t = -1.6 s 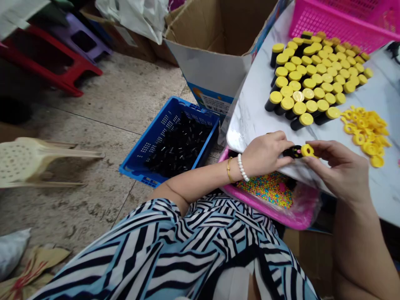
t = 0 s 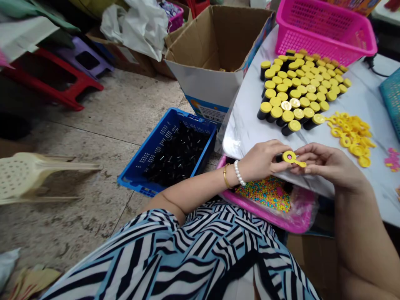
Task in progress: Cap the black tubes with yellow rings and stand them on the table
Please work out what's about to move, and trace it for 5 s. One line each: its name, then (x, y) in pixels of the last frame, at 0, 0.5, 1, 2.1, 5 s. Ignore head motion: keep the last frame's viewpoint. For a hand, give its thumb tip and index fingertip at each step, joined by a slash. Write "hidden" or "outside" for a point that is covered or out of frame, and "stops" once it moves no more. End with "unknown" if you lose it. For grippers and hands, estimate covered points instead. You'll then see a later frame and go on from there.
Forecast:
black tube: (280, 157) (279, 159) (308, 136) stops
yellow ring cap: (290, 157) (286, 161) (316, 133) stops
left hand: (295, 166)/(292, 156) (291, 166)/(290, 161) (232, 178)/(231, 176) (252, 196)/(253, 199) (257, 177)/(267, 170)
right hand: (299, 169)/(295, 155) (288, 160)/(293, 154) (306, 139)/(323, 127) (315, 145)/(315, 141) (260, 200)/(254, 202)

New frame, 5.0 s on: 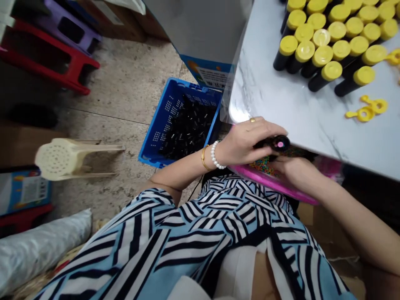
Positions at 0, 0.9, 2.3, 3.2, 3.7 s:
black tube: (276, 143) (300, 122) (295, 120) (292, 122) (291, 125)
yellow ring cap: (364, 114) hidden (324, 130) (303, 120) (301, 121)
left hand: (275, 146)/(288, 138) (294, 129)/(305, 117) (298, 131)/(300, 116) (302, 130)/(303, 118) (308, 126)/(307, 109)

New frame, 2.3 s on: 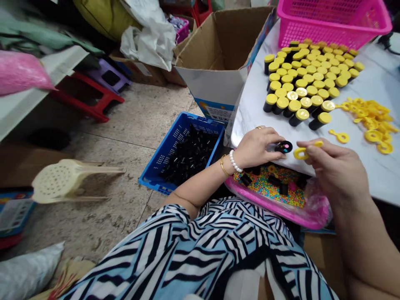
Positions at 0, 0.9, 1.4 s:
yellow ring cap: (301, 153) (286, 146) (285, 147)
right hand: (302, 152)/(298, 148) (287, 137)/(287, 137) (287, 137)/(297, 137)

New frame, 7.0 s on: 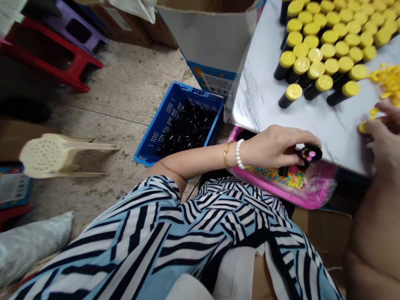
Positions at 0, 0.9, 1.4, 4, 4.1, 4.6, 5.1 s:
black tube: (308, 152) (301, 131) (304, 137) hidden hidden hidden hidden
left hand: (298, 156)/(317, 153) (307, 135)/(310, 126) (318, 120)/(308, 130) outside (326, 6)/outside outside (258, 77)/(262, 79)

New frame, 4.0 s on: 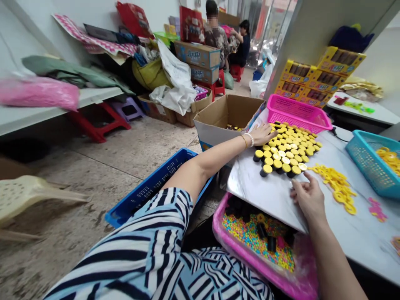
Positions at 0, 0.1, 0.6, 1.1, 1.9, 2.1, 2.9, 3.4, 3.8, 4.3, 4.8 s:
black tube: hidden hidden hidden hidden hidden hidden (254, 238) (249, 229) (255, 237) (255, 241) (256, 237)
yellow ring cap: hidden hidden hidden hidden hidden hidden hidden (268, 229) (269, 237) (259, 244) (277, 247)
left hand: (280, 134)/(274, 128) (279, 136)/(274, 128) (283, 133)/(277, 126) (247, 166)/(249, 165) (260, 231)/(258, 233) (255, 235)/(253, 234) (250, 246)/(261, 239) (251, 242)/(254, 227) (253, 242)/(261, 234) (252, 236)/(262, 230) (261, 249)/(265, 240)
right hand: (293, 179)/(304, 172) (293, 179)/(304, 173) (292, 178)/(304, 172) (306, 180)/(314, 172) (265, 222)/(262, 219) unknown

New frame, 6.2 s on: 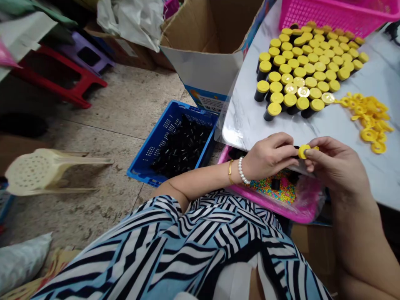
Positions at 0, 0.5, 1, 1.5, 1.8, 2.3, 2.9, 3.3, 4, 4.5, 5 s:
black tube: (296, 152) (290, 157) (294, 155) (294, 158) (293, 156) (292, 153) (290, 150) (287, 152) (296, 133) (298, 121) (298, 121)
yellow ring cap: (304, 152) (299, 155) (302, 154) (302, 153) (303, 151) (304, 152) (298, 149) (297, 149) (306, 127) (307, 115) (307, 115)
left hand: (301, 161)/(298, 153) (304, 162)/(303, 151) (297, 160)/(302, 152) (306, 158)/(304, 151) (303, 158)/(308, 151) (307, 157)/(308, 148) (298, 157)/(306, 140) (297, 154)/(308, 146) (280, 162)/(284, 142) (245, 175)/(248, 174) (268, 186)/(271, 180)
right hand: (307, 153)/(311, 146) (300, 155)/(310, 150) (300, 152)/(304, 149) (299, 151)/(310, 149) (301, 153)/(308, 151) (298, 151)/(301, 142) (295, 153)/(301, 150) (294, 153)/(300, 150) (293, 133)/(302, 133) (279, 185)/(282, 185) (270, 187)/(270, 182)

